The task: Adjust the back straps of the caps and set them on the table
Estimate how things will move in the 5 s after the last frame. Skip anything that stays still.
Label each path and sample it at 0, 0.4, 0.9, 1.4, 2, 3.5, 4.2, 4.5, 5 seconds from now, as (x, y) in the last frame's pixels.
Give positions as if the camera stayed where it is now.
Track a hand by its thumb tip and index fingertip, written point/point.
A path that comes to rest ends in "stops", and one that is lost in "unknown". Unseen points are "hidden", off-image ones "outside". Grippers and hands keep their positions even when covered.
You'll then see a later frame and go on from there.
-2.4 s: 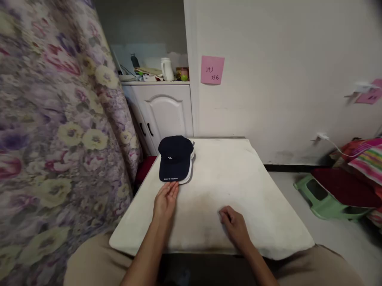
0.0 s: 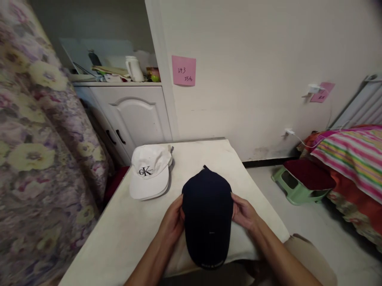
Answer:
navy baseball cap: (208, 213) (219, 202) (228, 209) (222, 222) (221, 230) (217, 233) stops
left hand: (191, 194)/(193, 193) (191, 177)/(193, 175) (209, 181)/(205, 182) (206, 206)/(203, 211) (205, 218)/(202, 224) (201, 223)/(199, 222) (198, 222)/(199, 221) (199, 223)/(198, 224) (199, 224)/(200, 225)
right hand: (228, 194)/(223, 193) (252, 186)/(242, 179) (268, 184)/(257, 178) (250, 203)/(247, 198) (233, 193)/(229, 194) (218, 192)/(209, 200) (224, 197)/(224, 214) (216, 206)/(218, 219) (212, 216)/(220, 232)

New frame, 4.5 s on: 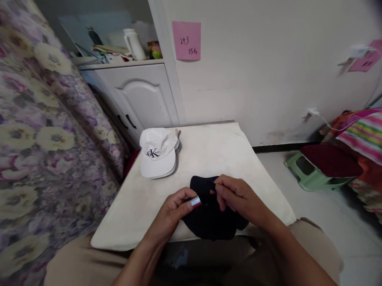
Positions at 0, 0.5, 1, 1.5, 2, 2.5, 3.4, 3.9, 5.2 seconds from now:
left hand: (198, 202)/(197, 202) (197, 203)/(199, 203) (199, 203)/(200, 204) (201, 204)/(201, 204) (201, 203)/(200, 204) (203, 205)/(201, 207) stops
right hand: (215, 187)/(216, 199) (210, 196)/(218, 211) (210, 198)/(216, 211) (210, 199)/(218, 213) (209, 200)/(217, 214) (211, 203)/(217, 213) (212, 204)/(218, 213) (209, 205)/(216, 213) (212, 207)/(217, 213)

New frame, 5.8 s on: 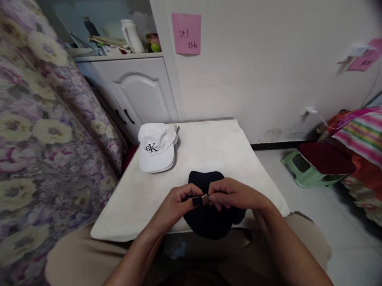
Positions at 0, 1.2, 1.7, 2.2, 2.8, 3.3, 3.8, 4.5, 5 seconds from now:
left hand: (205, 199)/(203, 200) (204, 202)/(200, 208) (205, 199)/(200, 205) (192, 182)/(204, 202) (205, 205)/(203, 209) (204, 202)/(197, 207) (207, 203)/(198, 208) (205, 200)/(198, 206) (204, 190)/(201, 209)

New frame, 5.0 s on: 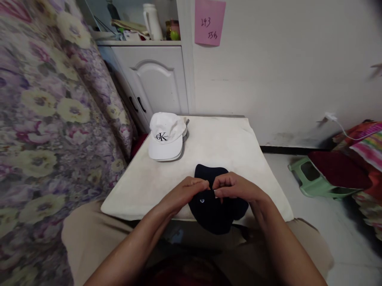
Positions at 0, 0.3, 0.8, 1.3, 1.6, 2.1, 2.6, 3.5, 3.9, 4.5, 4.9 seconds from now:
navy baseball cap: (216, 203) (216, 203) (216, 202) (216, 202) (214, 201) (215, 198) (217, 197) (222, 203) stops
left hand: (211, 182)/(207, 199) (207, 175)/(211, 197) (212, 190)/(205, 201) (213, 193)/(205, 203) (208, 191)/(202, 199) (204, 188)/(201, 195) (208, 188)/(204, 193) (213, 201)/(215, 193) (210, 198)/(215, 186) (215, 190)/(220, 181) (215, 188)/(219, 179)
right hand: (213, 194)/(215, 195) (214, 197)/(215, 197) (216, 192)/(214, 196) (215, 193)/(217, 198) (219, 192)/(222, 195) (223, 185)/(220, 183) (223, 180)/(221, 179) (217, 190)/(218, 191) (221, 191)/(223, 193) (220, 188)/(226, 197) (218, 191)/(220, 194)

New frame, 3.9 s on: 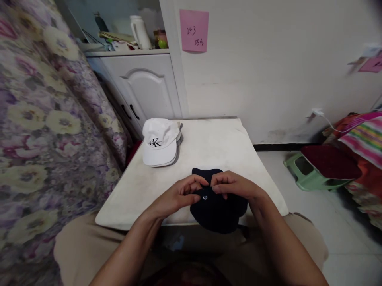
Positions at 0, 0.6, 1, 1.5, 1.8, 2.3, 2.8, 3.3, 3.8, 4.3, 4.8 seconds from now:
left hand: (203, 200)/(207, 187) (208, 191)/(212, 182) (208, 190)/(211, 181) (206, 185)/(208, 177) (206, 186)/(209, 176) (206, 184)/(209, 177) (207, 184)/(208, 178) (206, 186)/(207, 179) (206, 192)/(207, 183) stops
right hand: (213, 192)/(216, 194) (212, 189)/(219, 198) (211, 193)/(213, 195) (209, 190)/(208, 186) (209, 189)/(209, 188) (208, 190)/(209, 188) (210, 187)/(215, 187) (209, 187)/(213, 187) (209, 183)/(211, 183) (210, 181)/(210, 181) (209, 183)/(209, 182)

